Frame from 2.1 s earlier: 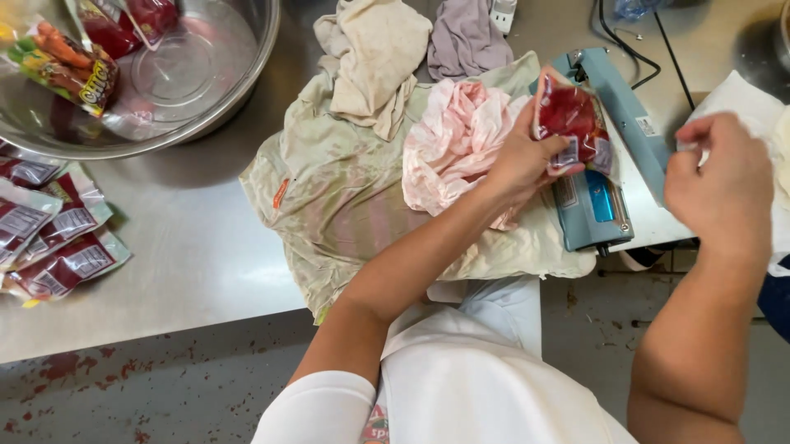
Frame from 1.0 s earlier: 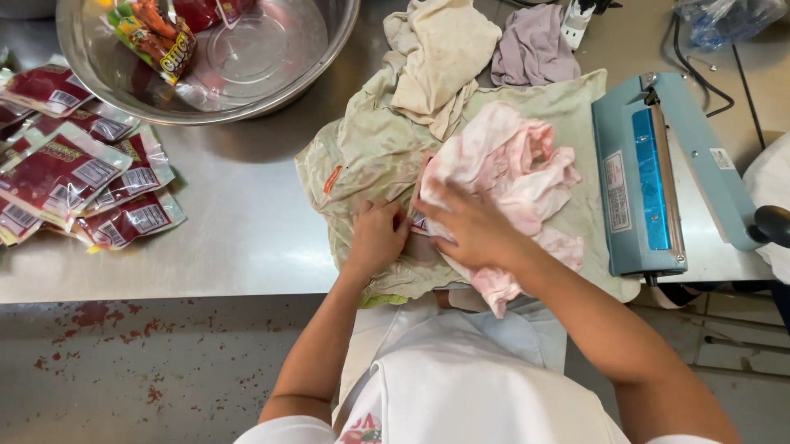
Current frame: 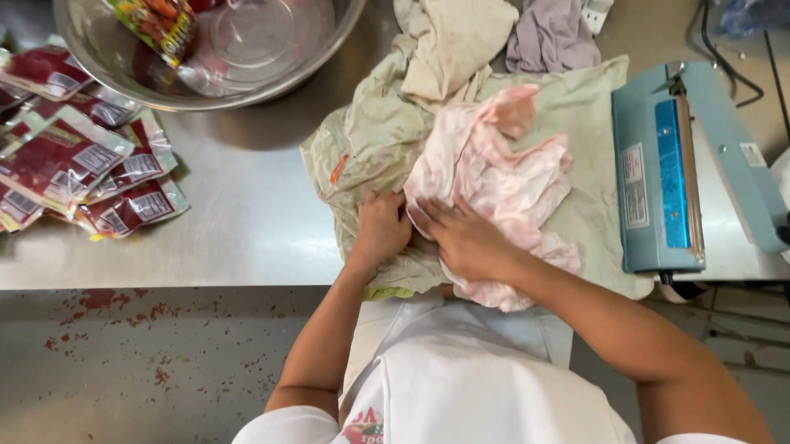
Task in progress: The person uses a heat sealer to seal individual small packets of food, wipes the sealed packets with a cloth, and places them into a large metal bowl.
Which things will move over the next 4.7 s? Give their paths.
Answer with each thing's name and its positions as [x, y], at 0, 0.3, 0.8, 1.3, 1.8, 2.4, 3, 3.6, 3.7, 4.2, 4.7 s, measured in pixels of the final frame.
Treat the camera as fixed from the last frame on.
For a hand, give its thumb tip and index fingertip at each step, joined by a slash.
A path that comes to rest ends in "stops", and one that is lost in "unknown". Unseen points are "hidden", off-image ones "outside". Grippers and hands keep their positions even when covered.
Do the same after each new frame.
red food packet: [451, 201] [458, 200] [452, 198] [450, 189] [440, 187] [435, 188] [437, 191] [440, 193] [436, 195] [436, 198] [461, 177]
pink stained cloth: [496, 185] [567, 192] [574, 179] [584, 208] [586, 211] [572, 213] [572, 220] [576, 219] [567, 221] [578, 217] [576, 222]
left hand: [409, 216]/[406, 220] [406, 214]/[404, 217] [410, 212]/[406, 215] [477, 227]/[472, 210] [479, 224]/[470, 227] [483, 225]/[476, 231] [485, 254]/[473, 243] [471, 249]/[469, 256] [472, 250]/[469, 255] [470, 253]/[469, 255] [466, 205]/[464, 206]
right hand: [448, 244]/[419, 227] [535, 230]/[508, 219] [525, 205]/[506, 171] [543, 222]/[525, 199] [526, 233]/[523, 198] [515, 248]/[497, 228] [514, 233]/[498, 221] [517, 213]/[507, 198] [513, 236]/[500, 227] [514, 200]/[508, 189] [517, 214]/[524, 203]

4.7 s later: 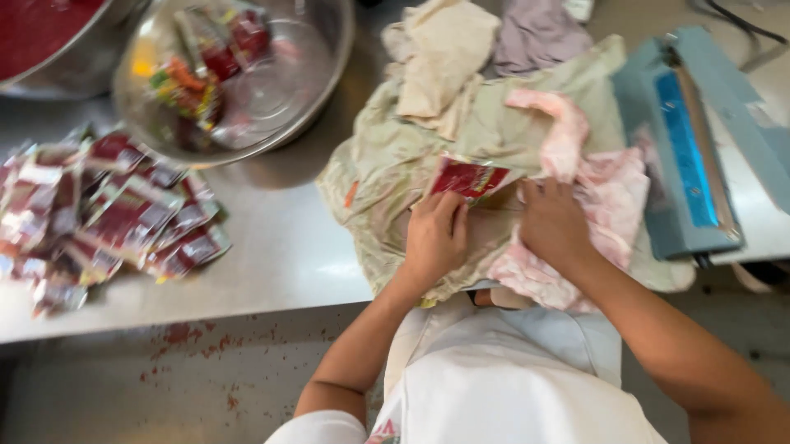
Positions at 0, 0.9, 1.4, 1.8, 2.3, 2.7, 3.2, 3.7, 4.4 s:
red food packet: [472, 180] [33, 202] stops
red food packet with colorful front: [186, 92] [186, 92] [179, 64] [256, 40] [462, 232] [456, 212] [464, 195] [449, 191] [454, 195]
pink stained cloth: [583, 210] [572, 194] [576, 198] [565, 217] stops
left hand: [462, 207]/[461, 208] [112, 81]/[108, 54] [158, 66]/[157, 60] [184, 35]/[206, 25] [444, 192]/[456, 202] [437, 187]/[456, 178] [441, 202]/[435, 205] [402, 173]/[413, 175] [399, 183]/[409, 188]
right hand: [525, 209]/[530, 198] [534, 203]/[517, 179] [534, 202]/[519, 179] [515, 196]/[513, 177] [465, 204]/[451, 195] [472, 187]/[472, 185] [486, 177]/[498, 175] [488, 177]/[491, 175] [504, 176]/[500, 184]

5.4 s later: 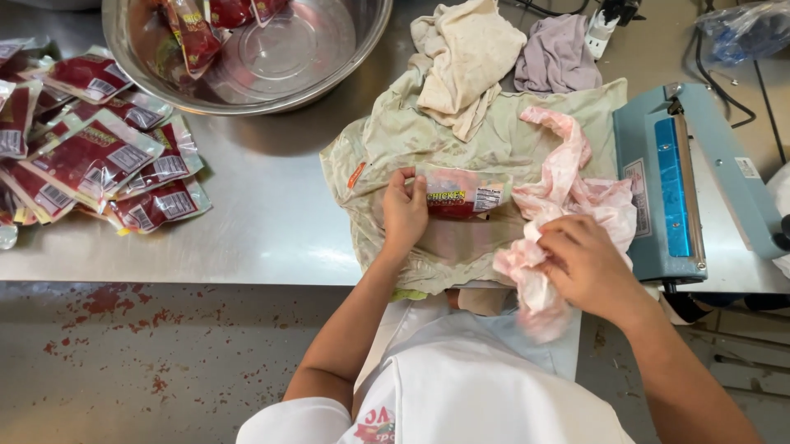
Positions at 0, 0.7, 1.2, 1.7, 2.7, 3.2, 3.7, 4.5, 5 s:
red food packet with colorful front: [459, 196] [443, 205] [451, 208] [469, 193] [468, 204] [467, 209] [478, 205] [473, 207] [473, 199]
pink stained cloth: [565, 220] [520, 218] [531, 225] [544, 214] [546, 203] [554, 209] [570, 206] [570, 209] [577, 211]
left hand: [419, 180]/[423, 178] [428, 192]/[425, 200] [446, 192]/[446, 199] [451, 183]/[449, 184] [442, 201]/[441, 211] [456, 193]/[456, 199] [457, 195]/[454, 197] [449, 196]/[451, 200] [435, 190]/[437, 194]
right hand: [536, 267]/[535, 250] [440, 200]/[447, 190] [480, 210]/[489, 198] [567, 187]/[576, 178] [450, 230]/[452, 188] [474, 205]/[490, 193] [502, 206]/[513, 187] [525, 203]/[523, 189] [536, 176]/[565, 119]

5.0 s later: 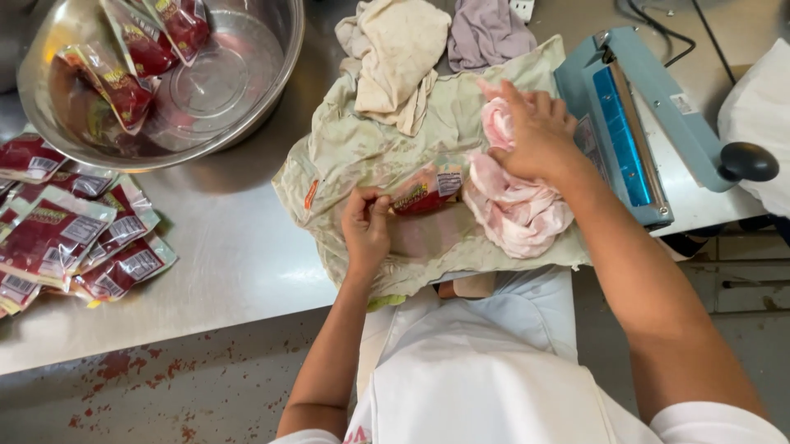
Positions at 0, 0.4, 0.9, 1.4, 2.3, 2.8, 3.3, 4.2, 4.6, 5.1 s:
red food packet with colorful front: [426, 192] [410, 189] [619, 249] [608, 143] [606, 127] [600, 126] [599, 121] [594, 125] stops
pink stained cloth: [516, 187] [493, 122] stops
blue heat sealer arm with black knob: [670, 106] [670, 106] [670, 106] [670, 106] [670, 106] [670, 106] [652, 104] [646, 107] [660, 101] [647, 106]
left hand: [386, 192]/[388, 195] [365, 184]/[362, 172] [570, 261]/[592, 238] [602, 139]/[587, 134] [627, 116]/[575, 128] [616, 108]/[572, 126] [611, 104]/[583, 117] [589, 111]/[561, 113] [596, 119]/[566, 114] [592, 109]/[565, 106]
right hand: [487, 154]/[503, 91] [426, 174]/[441, 181] [678, 242]/[678, 256] [675, 124]/[663, 129] [642, 94]/[634, 103] [773, 50]/[752, 52] [684, 174]/[681, 150] [681, 175]/[672, 158] [704, 161]/[687, 146] [683, 174]/[671, 160]

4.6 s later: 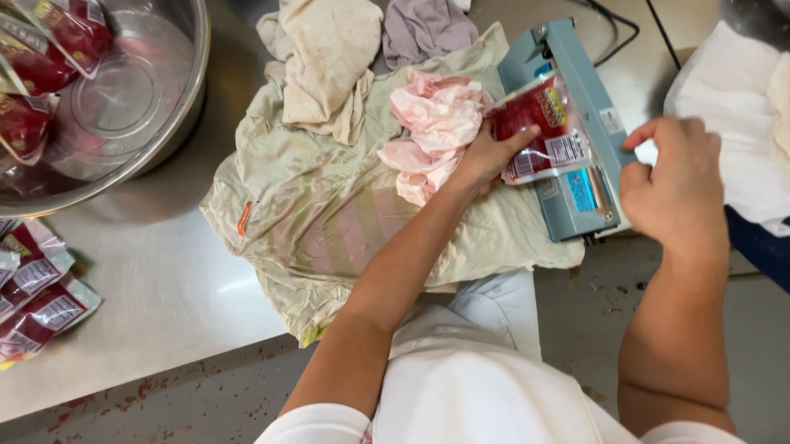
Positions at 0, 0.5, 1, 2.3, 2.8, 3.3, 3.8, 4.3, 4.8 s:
red food packet with colorful front: [538, 130] [532, 128] [546, 122] [388, 231] [365, 239] [364, 211] [348, 220] [362, 221] [378, 223]
pink stained cloth: [434, 132] [434, 132] [434, 132] [460, 128] [420, 187] [425, 217] [401, 207] [401, 218] [484, 178]
left hand: [535, 130]/[509, 119] [530, 121]/[507, 111] [547, 132]/[533, 99] [364, 223]/[345, 193] [332, 233]/[337, 233] [325, 230]/[331, 233] [322, 237]/[328, 233] [323, 235]/[328, 234] [371, 259]/[361, 251]
right hand: [643, 174]/[626, 157] [625, 184]/[613, 170] [626, 186]/[613, 174] [456, 137]/[472, 114] [385, 228]/[371, 212] [413, 297]/[386, 275] [369, 265]/[332, 240] [385, 289]/[347, 267] [443, 240]/[447, 197]

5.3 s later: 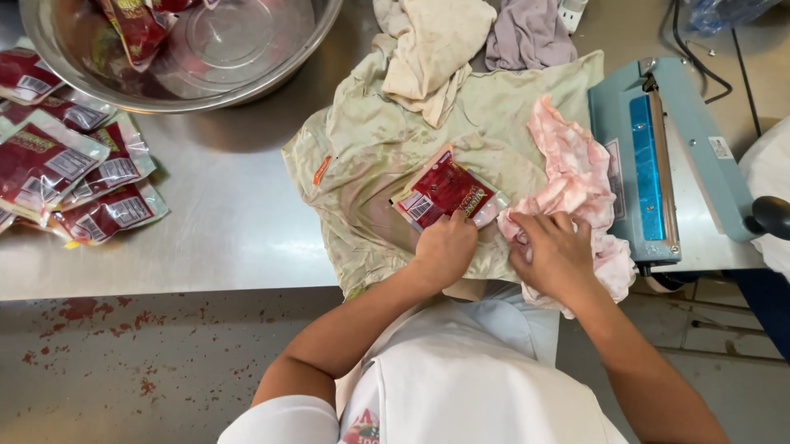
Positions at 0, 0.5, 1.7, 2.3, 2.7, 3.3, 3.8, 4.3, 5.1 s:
red food packet with colorful front: [447, 197] [446, 200] [445, 202] [445, 204] [446, 202] [425, 194] [422, 204] [441, 201] [441, 202]
pink stained cloth: [570, 203] [556, 213] [549, 215] [563, 211] [561, 206] [500, 210] [512, 194] [541, 206] [552, 214]
left hand: [461, 238]/[461, 236] [464, 230]/[457, 236] [453, 260]/[450, 264] [451, 260]/[452, 262] [452, 258]/[452, 262] [393, 215]/[393, 215] [396, 213]/[393, 217] [394, 210]/[392, 216] [392, 207]/[391, 211]
right hand: [517, 248]/[513, 220] [488, 259]/[485, 236] [487, 261]/[476, 248] [504, 229]/[491, 212] [496, 230]/[489, 212] [417, 242]/[406, 210] [437, 185]/[433, 168] [470, 209]/[493, 176] [499, 257]/[486, 250]

